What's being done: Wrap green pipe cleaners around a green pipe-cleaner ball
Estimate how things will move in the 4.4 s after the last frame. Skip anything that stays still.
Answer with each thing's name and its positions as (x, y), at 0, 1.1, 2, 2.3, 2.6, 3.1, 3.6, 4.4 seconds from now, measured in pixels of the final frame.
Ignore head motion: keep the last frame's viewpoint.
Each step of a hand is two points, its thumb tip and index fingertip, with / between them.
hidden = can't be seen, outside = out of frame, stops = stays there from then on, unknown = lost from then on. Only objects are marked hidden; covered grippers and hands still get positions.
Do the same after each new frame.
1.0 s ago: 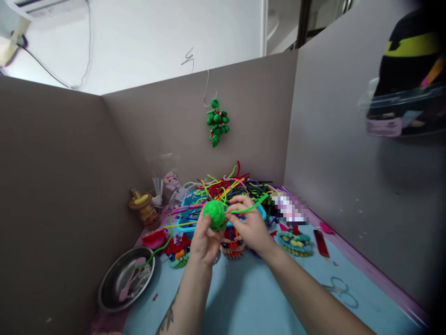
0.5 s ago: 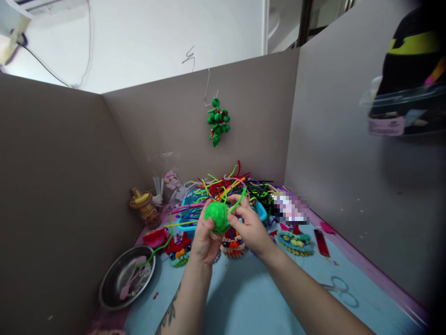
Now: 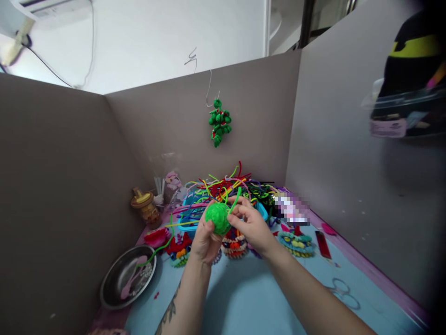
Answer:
green pipe-cleaner ball with loose end: (218, 218) (228, 222) (222, 220) (223, 220) (222, 221) (221, 221) (224, 222) (223, 223)
left hand: (214, 221)/(213, 201) (232, 233)/(226, 205) (226, 225)/(219, 207) (227, 225)/(221, 207) (228, 225)/(222, 207) (227, 224)/(220, 207) (231, 229)/(224, 208) (222, 224)/(216, 205)
right hand: (228, 216)/(231, 220) (232, 211)/(237, 220) (232, 221)/(232, 207) (232, 222)/(235, 208) (231, 222)/(237, 208) (230, 221)/(237, 209) (229, 222)/(236, 210) (230, 213)/(237, 223)

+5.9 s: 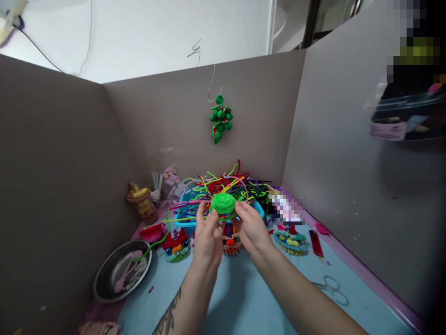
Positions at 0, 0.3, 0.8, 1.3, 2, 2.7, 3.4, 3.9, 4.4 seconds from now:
green pipe-cleaner ball with loose end: (224, 204) (228, 202) (220, 205) (201, 201) (195, 199) (212, 205) (225, 209) (206, 200) (213, 204)
left hand: (216, 209)/(204, 200) (222, 212)/(217, 213) (226, 212)/(226, 214) (204, 205)/(201, 208) (197, 204)/(194, 208) (211, 207)/(208, 211) (221, 216)/(220, 215) (210, 205)/(206, 211) (217, 210)/(212, 216)
right hand: (233, 201)/(233, 206) (238, 199)/(239, 206) (231, 204)/(234, 216) (233, 205)/(236, 207) (234, 202)/(237, 208) (244, 200)/(247, 206) (236, 212)/(235, 213) (239, 208)/(235, 193) (210, 271)/(189, 277)

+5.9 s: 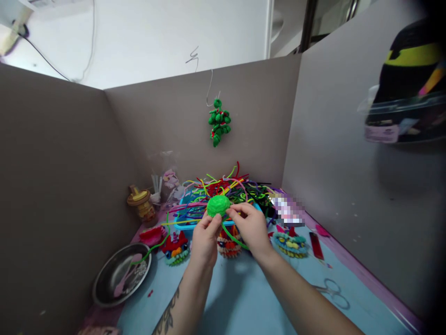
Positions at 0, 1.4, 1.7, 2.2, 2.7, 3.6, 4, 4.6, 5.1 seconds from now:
green pipe-cleaner ball with loose end: (218, 206) (217, 206) (221, 207) (222, 207) (215, 206) (219, 205) (210, 204) (205, 200) (213, 203)
left hand: (221, 215)/(221, 220) (218, 213)/(217, 213) (224, 216)/(223, 213) (221, 215)/(220, 214) (214, 212)/(215, 212) (218, 213)/(222, 218) (210, 210)/(211, 214) (204, 209)/(203, 211) (208, 211)/(205, 211)
right hand: (229, 209)/(227, 211) (230, 208)/(230, 210) (230, 207)/(229, 214) (229, 207)/(229, 214) (232, 205)/(231, 201) (226, 207)/(227, 215) (224, 209)/(228, 206) (216, 217)/(221, 224) (242, 203)/(242, 207)

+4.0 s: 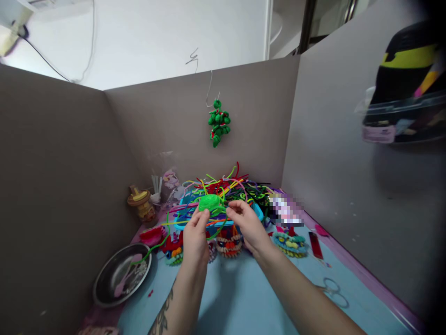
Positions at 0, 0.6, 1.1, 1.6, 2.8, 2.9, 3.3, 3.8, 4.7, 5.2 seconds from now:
green pipe-cleaner ball with loose end: (210, 204) (206, 200) (214, 203) (216, 204) (216, 205) (218, 205) (213, 206) (217, 203) (217, 205) (219, 207)
left hand: (211, 210)/(211, 214) (205, 209)/(204, 211) (208, 211)/(205, 211) (211, 211)/(208, 214) (216, 215)/(217, 220) (218, 216)/(219, 221) (212, 212)/(213, 218) (217, 214)/(218, 218) stops
right hand: (224, 209)/(228, 206) (217, 217)/(221, 224) (242, 203)/(242, 207) (245, 203)/(242, 204) (223, 220)/(218, 216) (222, 221)/(216, 221) (231, 226)/(225, 231) (222, 210)/(222, 210) (227, 209)/(226, 212) (230, 212)/(226, 215)

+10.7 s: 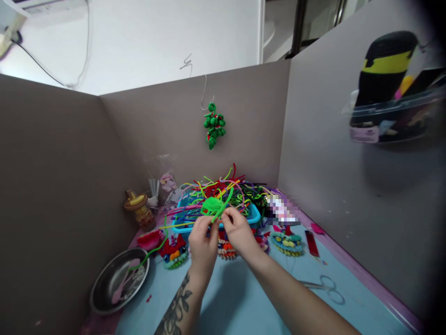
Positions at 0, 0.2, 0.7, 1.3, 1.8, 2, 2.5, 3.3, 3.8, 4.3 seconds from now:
green pipe-cleaner ball with loose end: (213, 207) (211, 208) (213, 217) (219, 233) (205, 214) (213, 216) (215, 219) (211, 214) (219, 212) (219, 220)
left hand: (216, 223)/(219, 221) (208, 223)/(213, 221) (203, 214)/(203, 207) (215, 231)/(216, 212) (204, 215)/(195, 203) (213, 220)/(203, 207) (215, 222)/(206, 208) (202, 213)/(199, 207) (213, 215)/(206, 208) (210, 219)/(212, 219)
right hand: (223, 214)/(224, 220) (224, 214)/(224, 221) (228, 214)/(225, 220) (230, 224)/(224, 230) (227, 211)/(223, 210) (229, 211)/(224, 209) (228, 216)/(223, 215) (224, 211)/(225, 210) (225, 208)/(223, 209) (217, 217)/(224, 224)

